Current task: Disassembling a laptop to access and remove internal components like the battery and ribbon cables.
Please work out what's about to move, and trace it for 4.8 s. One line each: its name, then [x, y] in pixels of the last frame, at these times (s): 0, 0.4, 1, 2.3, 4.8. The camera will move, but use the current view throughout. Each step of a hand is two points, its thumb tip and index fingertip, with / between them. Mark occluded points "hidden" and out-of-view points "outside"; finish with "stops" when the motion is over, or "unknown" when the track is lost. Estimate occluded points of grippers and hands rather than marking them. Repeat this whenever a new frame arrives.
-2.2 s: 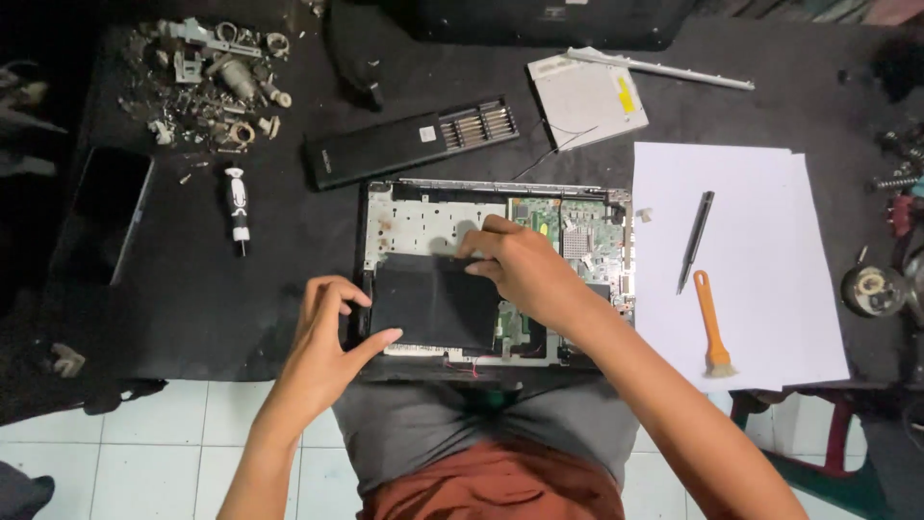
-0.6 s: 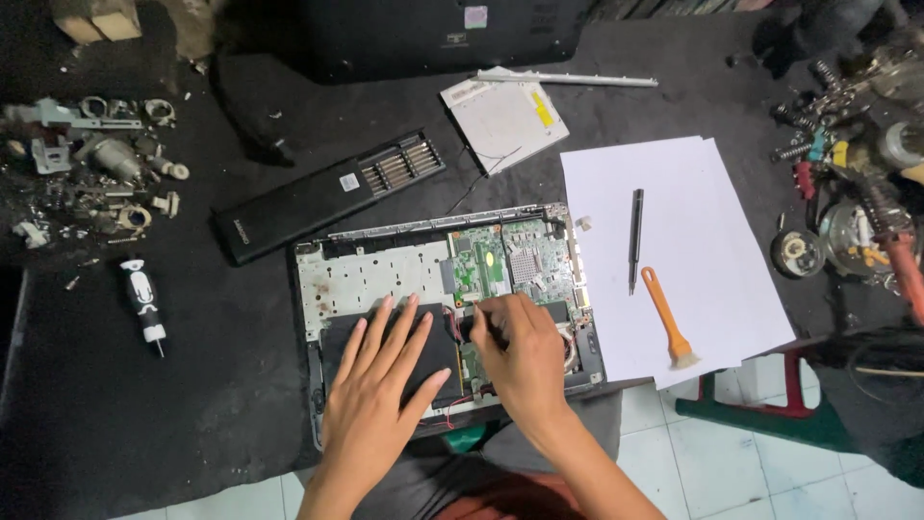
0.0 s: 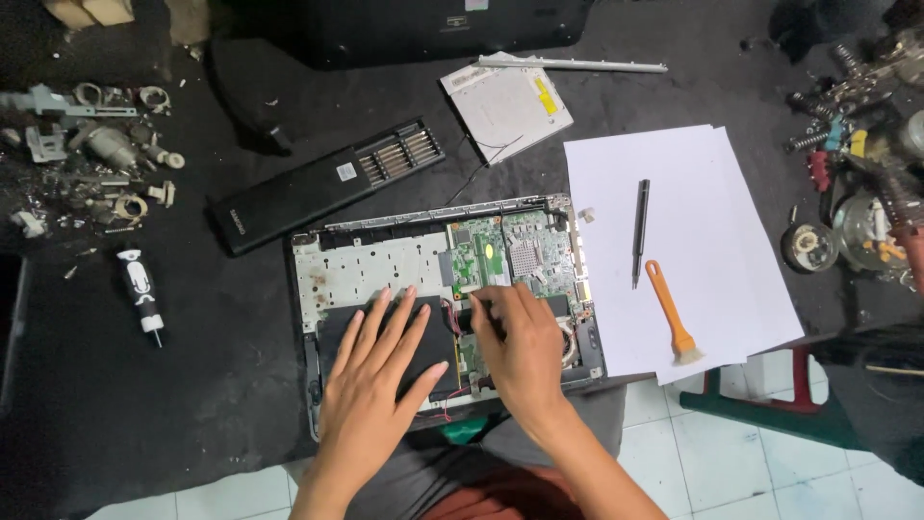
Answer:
left hand: [443, 366]/[431, 300] [451, 301]/[450, 299] [449, 292]/[448, 291] [435, 338]/[420, 293] [340, 433]/[318, 407]
right hand: [474, 300]/[478, 297] [496, 290]/[487, 282] [496, 288]/[488, 289] [585, 372]/[575, 357] [587, 366]/[606, 344]

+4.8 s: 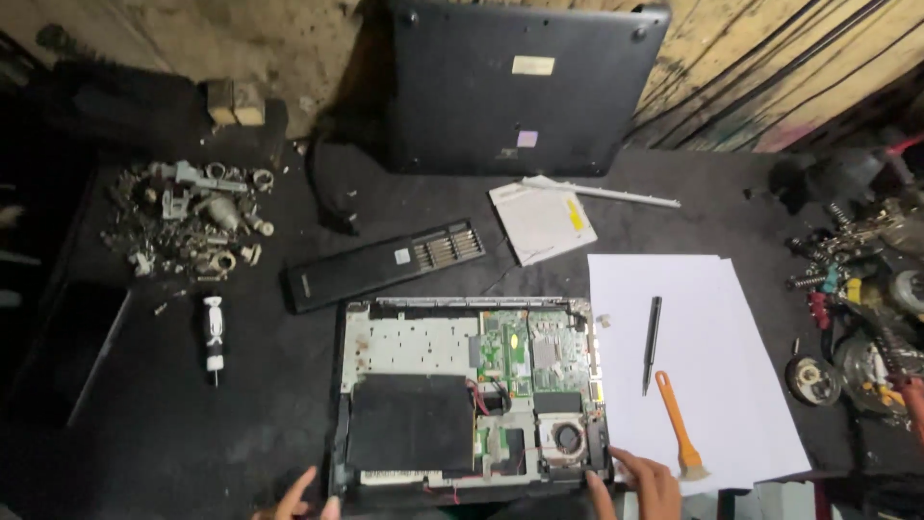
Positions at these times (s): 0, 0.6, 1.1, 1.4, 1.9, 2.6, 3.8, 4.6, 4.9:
flat black laptop battery: [411, 423] [411, 423] [411, 423] [411, 423] [411, 423] [417, 427] [731, 351] [721, 353] [721, 353]
left hand: [338, 505]/[322, 473] [345, 519]/[325, 479] [458, 404]/[462, 375] [480, 396]/[485, 355] [481, 394]/[485, 354] [408, 394]/[410, 381] [309, 515]/[298, 478] unknown
right hand: [593, 470]/[613, 449] [605, 473]/[610, 465] [496, 390]/[508, 389] [498, 386]/[505, 383] [499, 390]/[502, 387] [528, 408]/[525, 415] [760, 374]/[788, 371] [543, 278]/[544, 258] [542, 251]/[521, 239]

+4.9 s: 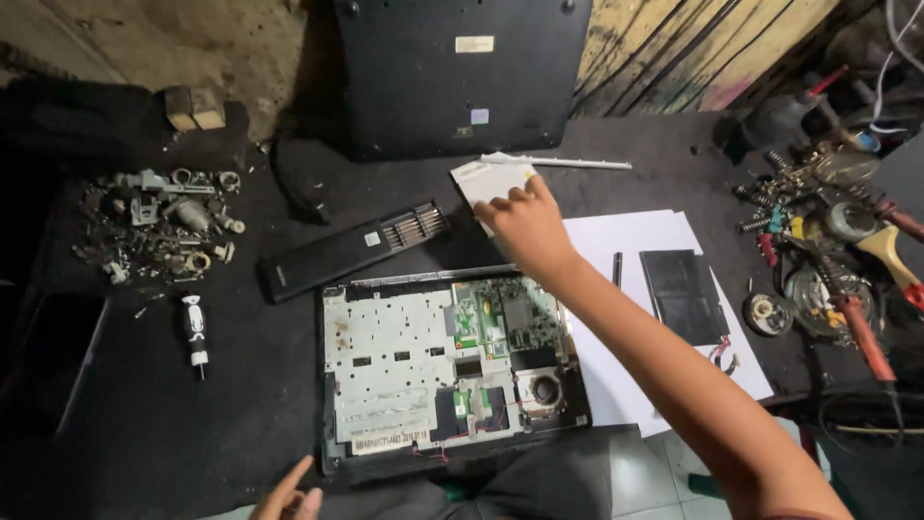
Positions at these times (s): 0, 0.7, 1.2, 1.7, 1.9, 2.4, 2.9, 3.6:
thin black wire: hidden [506, 333] [499, 319] stops
left hand: [316, 489]/[312, 460] [487, 380]/[493, 376] [494, 388]/[491, 386] [475, 402]/[484, 386] stops
right hand: [505, 221]/[484, 212] [535, 349]/[525, 327] [557, 323]/[553, 316] [537, 338]/[531, 346] [518, 361]/[515, 358] stops

